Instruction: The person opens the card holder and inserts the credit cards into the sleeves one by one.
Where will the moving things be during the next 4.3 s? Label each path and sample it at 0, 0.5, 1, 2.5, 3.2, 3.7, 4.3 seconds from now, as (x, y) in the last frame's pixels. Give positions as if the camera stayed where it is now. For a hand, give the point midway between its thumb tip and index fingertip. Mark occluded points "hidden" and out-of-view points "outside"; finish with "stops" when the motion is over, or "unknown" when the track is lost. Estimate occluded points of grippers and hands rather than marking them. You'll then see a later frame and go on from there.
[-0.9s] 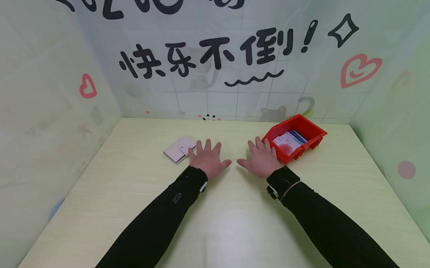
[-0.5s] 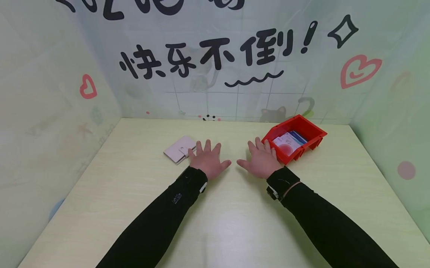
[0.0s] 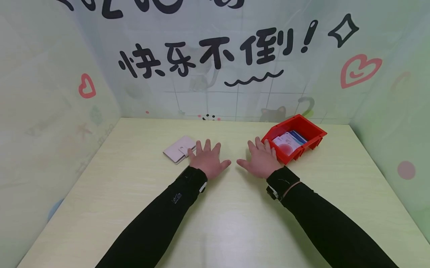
pale pink card holder: (179, 149) (179, 149) (179, 149) (188, 153) (219, 171) (235, 183) (237, 184)

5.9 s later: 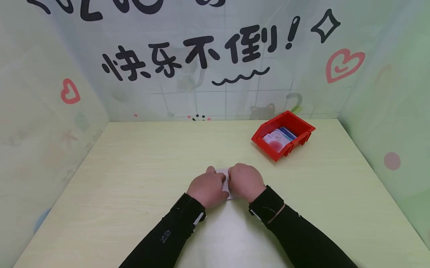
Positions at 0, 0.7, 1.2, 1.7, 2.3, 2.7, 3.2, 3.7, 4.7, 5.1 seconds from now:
left hand: (221, 187) (222, 187) (231, 186) (238, 182) (216, 176) (207, 174) (206, 174) (206, 178) (208, 179) (210, 173)
right hand: (228, 182) (231, 179) (239, 179) (241, 180) (241, 181) (243, 180) (243, 180) (244, 179) (236, 178) (241, 168)

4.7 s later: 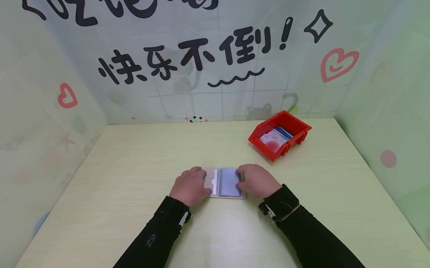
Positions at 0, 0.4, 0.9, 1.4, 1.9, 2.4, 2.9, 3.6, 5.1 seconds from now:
red and white credit card: (271, 141) (271, 141) (271, 141) (267, 140) (267, 139) (267, 137) (268, 136) (259, 135) (212, 173)
left hand: (205, 180) (207, 174) (209, 170) unknown
right hand: (233, 178) (238, 168) (261, 144) (267, 146) (268, 146) (269, 142) (271, 139) (258, 132) (233, 173)

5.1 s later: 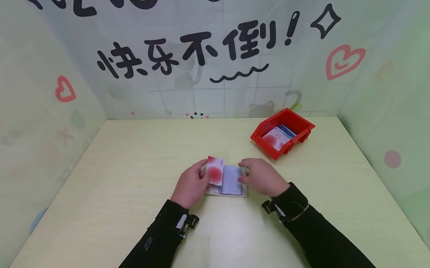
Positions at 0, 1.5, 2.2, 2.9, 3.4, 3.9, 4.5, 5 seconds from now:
red and white credit card: (214, 171) (217, 178) (222, 179) (228, 179) stops
left hand: (207, 165) (209, 172) (212, 174) (217, 178) (222, 182) (229, 183) stops
right hand: (235, 171) (235, 179) (235, 180) (236, 177) (236, 176) (236, 175) stops

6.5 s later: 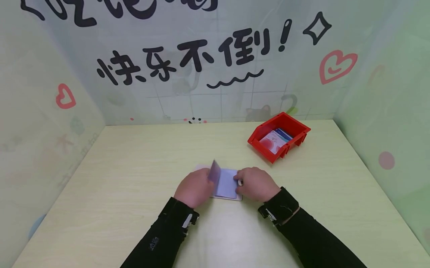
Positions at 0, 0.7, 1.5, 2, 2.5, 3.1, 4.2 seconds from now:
left hand: (209, 177) (200, 173) (200, 180) (202, 182) stops
right hand: (231, 183) (231, 183) (232, 176) (258, 143) (267, 146) (268, 148) (266, 142)

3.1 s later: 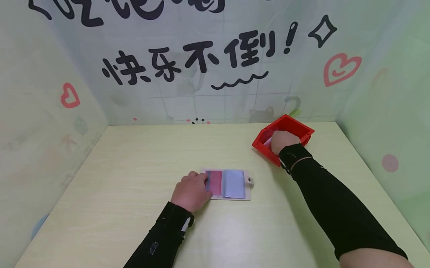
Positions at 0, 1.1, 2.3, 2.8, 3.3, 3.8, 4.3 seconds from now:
red and white credit card: (270, 142) (271, 141) (232, 174) (229, 179) (228, 180) (226, 181) (224, 181)
right hand: (271, 150) (270, 143) (230, 167) (227, 172) (225, 175) (223, 179) (222, 181)

